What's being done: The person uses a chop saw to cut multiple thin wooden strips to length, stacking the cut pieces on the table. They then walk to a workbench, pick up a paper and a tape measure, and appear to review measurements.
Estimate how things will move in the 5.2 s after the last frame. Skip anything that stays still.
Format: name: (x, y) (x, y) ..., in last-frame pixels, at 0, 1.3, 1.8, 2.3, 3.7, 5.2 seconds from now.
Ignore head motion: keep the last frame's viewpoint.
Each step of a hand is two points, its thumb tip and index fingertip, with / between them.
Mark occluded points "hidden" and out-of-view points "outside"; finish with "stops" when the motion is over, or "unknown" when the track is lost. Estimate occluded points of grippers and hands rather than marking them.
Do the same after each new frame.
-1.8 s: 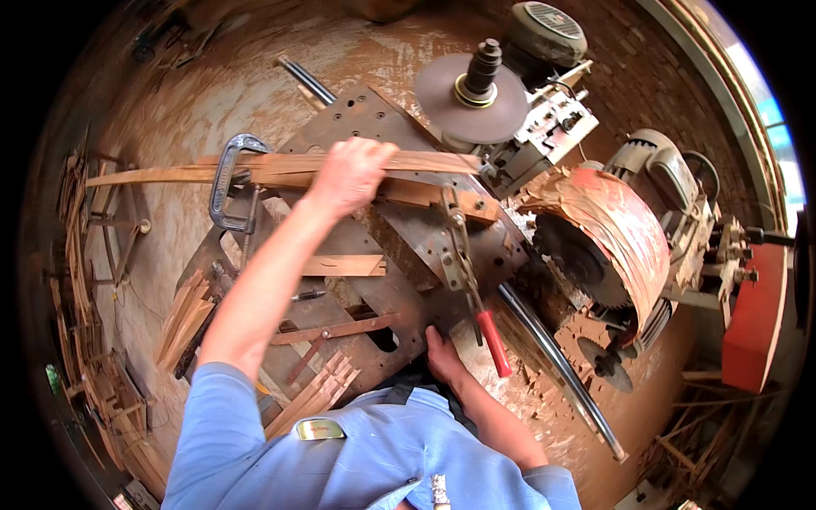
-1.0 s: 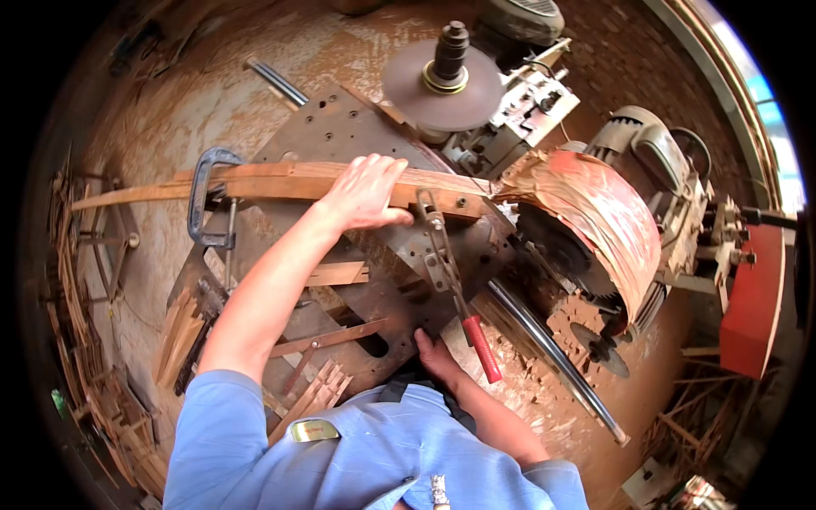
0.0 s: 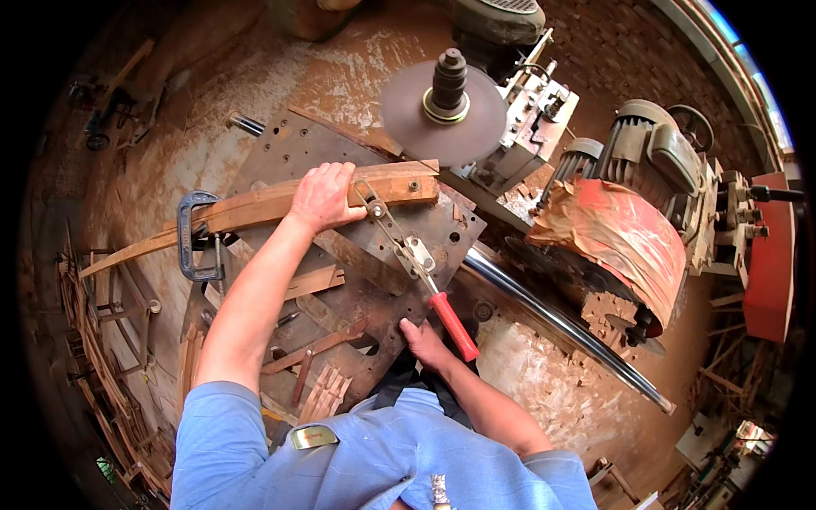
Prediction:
metal sliding saw table with jig: (319, 283) (249, 277) (245, 314) (242, 326) (249, 315) (347, 331)
thin wooden strip: (351, 175) (149, 251) (159, 392) (153, 383) (147, 393) (147, 393)
thin wooden strip: (198, 394) (198, 394) (198, 394) (198, 394) (230, 333) (404, 211)
left hand: (361, 205)/(351, 169) (164, 259)/(145, 245) (169, 397)/(154, 390) (156, 387)/(148, 380) (209, 343)/(207, 337) (407, 225)/(418, 203)
right hand: (399, 325)/(408, 304) (331, 292)/(329, 296) (332, 311)/(331, 306) (326, 319)/(323, 312) (335, 314)/(332, 309) (453, 358)/(442, 357)

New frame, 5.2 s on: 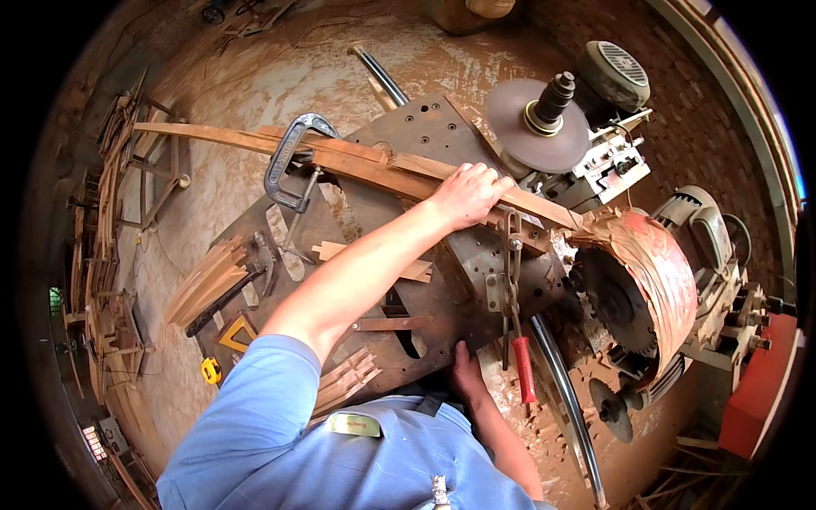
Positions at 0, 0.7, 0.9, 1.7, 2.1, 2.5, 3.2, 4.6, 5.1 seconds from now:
metal sliding saw table with jig: (376, 270) (403, 265) (400, 259) (361, 196) (348, 169) (307, 190) (272, 218) (281, 224) (276, 223)
thin wooden strip: (485, 189) (477, 185) (479, 179) (436, 114) (414, 92) (369, 59) (159, 233) (179, 259) (179, 259)
thin wooden strip: hidden hidden hidden hidden hidden hidden (241, 314) (243, 309) (204, 272)
left hand: (489, 194)/(506, 182) (484, 217)/(489, 172) (481, 211)/(489, 165) (430, 136)/(444, 103) (414, 103)/(423, 79) (368, 61)/(365, 59) (159, 247)/(154, 234) (232, 326)/(217, 299) (195, 276)/(200, 272)
right hand: (461, 339)/(447, 337) (462, 333)/(463, 325) (460, 326)/(460, 320) (415, 262)/(427, 255) (399, 228)/(406, 228) (386, 234)/(375, 242) (363, 245)/(360, 244) (369, 243)/(365, 242) (377, 245)/(372, 243)

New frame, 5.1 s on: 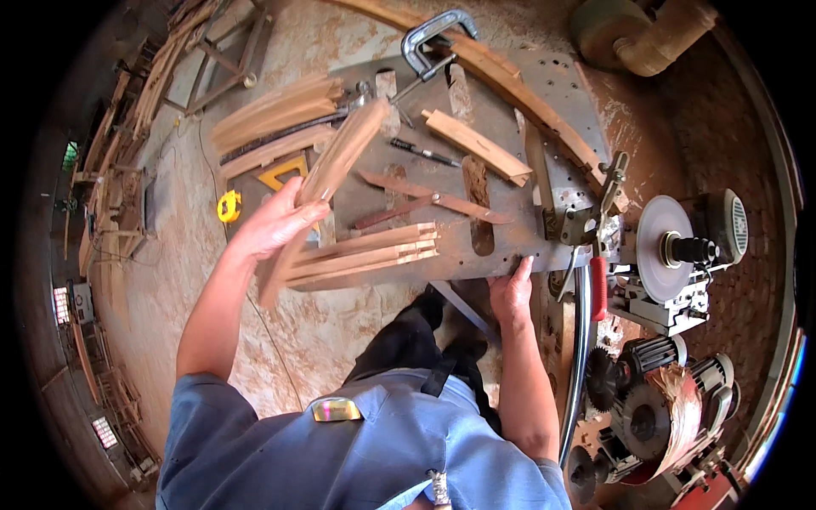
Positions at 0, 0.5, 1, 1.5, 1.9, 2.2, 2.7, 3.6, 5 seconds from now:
metal sliding saw table with jig: (421, 172) (456, 192) (495, 249) (517, 277) (501, 275) (503, 277) (527, 285) (531, 220) (491, 156)
thin wooden strip: (321, 191) (484, 211) (526, 280) (622, 220) (631, 257) (626, 253) (628, 249) (630, 192) (599, 112)
left hand: (326, 198)/(324, 191) (496, 192)/(486, 203) (524, 298)/(550, 290) (625, 228)/(646, 223) (640, 272)/(657, 268) (632, 270)/(649, 264) (623, 285)/(647, 250) (620, 211)/(640, 186) (612, 118)/(605, 112)
right hand: (530, 254)/(515, 244) (537, 284)/(518, 276) (545, 337)/(534, 324) (548, 364)/(537, 351) (544, 373)/(527, 361) (549, 373)/(529, 362) (551, 368)/(542, 357) (554, 305)/(545, 296) (547, 244)/(529, 245)

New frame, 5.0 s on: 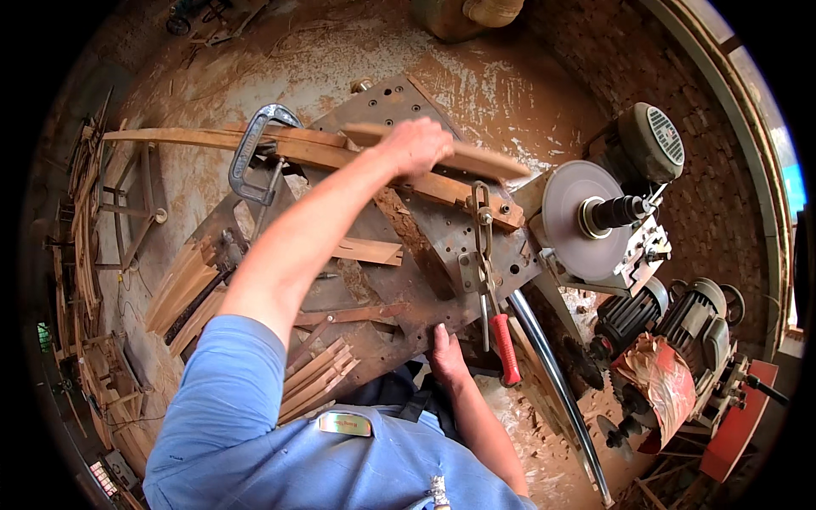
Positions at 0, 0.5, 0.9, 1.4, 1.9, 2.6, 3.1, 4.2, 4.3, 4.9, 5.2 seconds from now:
metal sliding saw table with jig: (351, 261) (312, 303) (299, 323) (303, 325) (314, 317) (409, 366) (431, 362) (451, 359) (449, 357) (417, 303) (389, 266)
thin wooden strip: (436, 149) (201, 299) (208, 359) (212, 368) stops
thin wooden strip: hidden hidden (284, 419) (290, 421) (288, 375) (433, 403) (492, 304) (535, 294) (535, 291) (515, 233) (489, 191)
left hand: (450, 153)/(442, 146) (198, 307)/(193, 289) (207, 370)/(198, 357) (283, 442)/(268, 426) (260, 374)/(270, 366) (427, 416)/(436, 407) (487, 314)/(506, 300) (521, 320)/(540, 282) (520, 318)/(540, 279) (493, 260)/(510, 220) (471, 223)/(485, 178)
right hand: (439, 323)/(428, 321) (430, 343)/(414, 332) (415, 354)/(402, 340) (425, 356)/(413, 340) (434, 363)/(420, 350) (500, 413)/(485, 401) (504, 415)/(492, 400) (506, 413)/(500, 398) (508, 412)/(501, 397) (478, 368)/(466, 360) (454, 336)/(448, 327)

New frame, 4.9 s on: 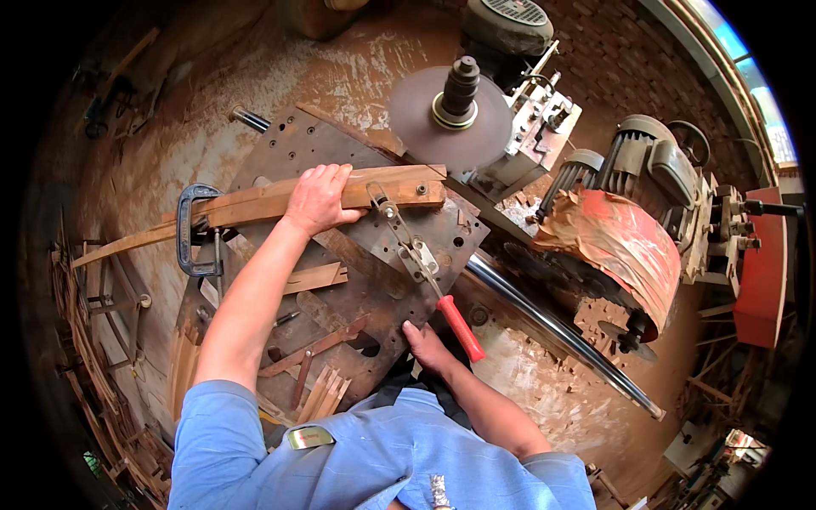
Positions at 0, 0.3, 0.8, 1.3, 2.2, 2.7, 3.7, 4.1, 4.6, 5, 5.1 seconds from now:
metal sliding saw table with jig: (321, 280) (290, 258) (265, 255) (240, 322) (248, 328) (248, 327) (337, 342) (345, 325) (336, 330) (353, 322) (355, 320)
thin wooden strip: (357, 176) (322, 156) (288, 131) (179, 372) (189, 384) stops
thin wooden strip: hidden hidden hidden (243, 416) (255, 420) (234, 422) (352, 371) (318, 262) (383, 226) (387, 223) (390, 219)
left hand: (354, 211)/(348, 167) (322, 188)/(314, 145) (279, 131)/(277, 119) (170, 394)/(160, 384) (270, 428)/(250, 417) (240, 426)/(239, 411) (345, 370)/(354, 353) (316, 267)/(320, 236) (394, 232)/(399, 210) (401, 236)/(394, 206) (404, 251)/(391, 200)
right hand: (403, 322)/(398, 320) (370, 300)/(370, 294) (337, 284)/(343, 279) (330, 313)/(326, 310) (339, 316)/(334, 309) (341, 320)/(338, 314) (440, 361)/(430, 349) (443, 361)/(441, 346) (441, 364)/(431, 360) (442, 360)/(438, 351) (439, 358)/(437, 345)

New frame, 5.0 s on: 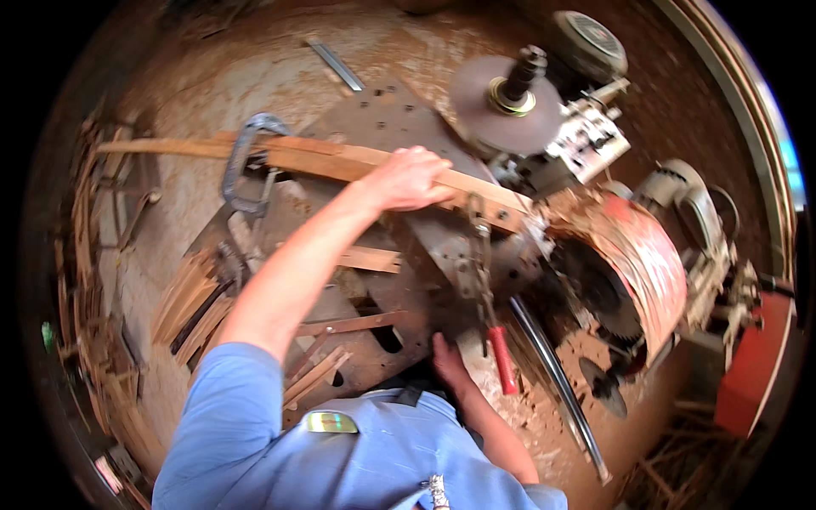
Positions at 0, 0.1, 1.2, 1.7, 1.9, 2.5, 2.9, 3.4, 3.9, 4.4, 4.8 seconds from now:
metal sliding saw table with jig: (361, 268) (364, 266) (347, 222) (316, 179) (298, 174) (244, 231) (245, 239) (244, 243) (249, 233) (260, 229) (317, 274)
thin wooden strip: (436, 175) (442, 172) (428, 125) (382, 80) (355, 69) (128, 258) (127, 292) (153, 307) (155, 314) stops
thin wooden strip: (312, 376) (312, 376) (312, 376) (312, 376) (312, 376) (312, 376) (312, 376) (312, 376) (241, 300) (273, 255) (338, 291)
left hand: (444, 192)/(446, 164) (442, 208)/(446, 157) (412, 159)/(421, 121) (378, 110)/(385, 77) (364, 71)/(366, 64) (134, 279)/(128, 267) (138, 297)/(132, 285) (175, 313)/(166, 300) (220, 331)/(211, 315) (245, 245)/(254, 247) (319, 295)/(308, 288)
right hand: (436, 334)/(432, 326) (434, 331)/(434, 319) (413, 287)/(412, 281) (379, 240)/(381, 235) (361, 224)/(360, 227) (344, 246)/(340, 246) (342, 253)/(339, 251) (343, 253)/(337, 249) (349, 248)/(343, 243) (357, 267)/(353, 267) (419, 321)/(406, 314)

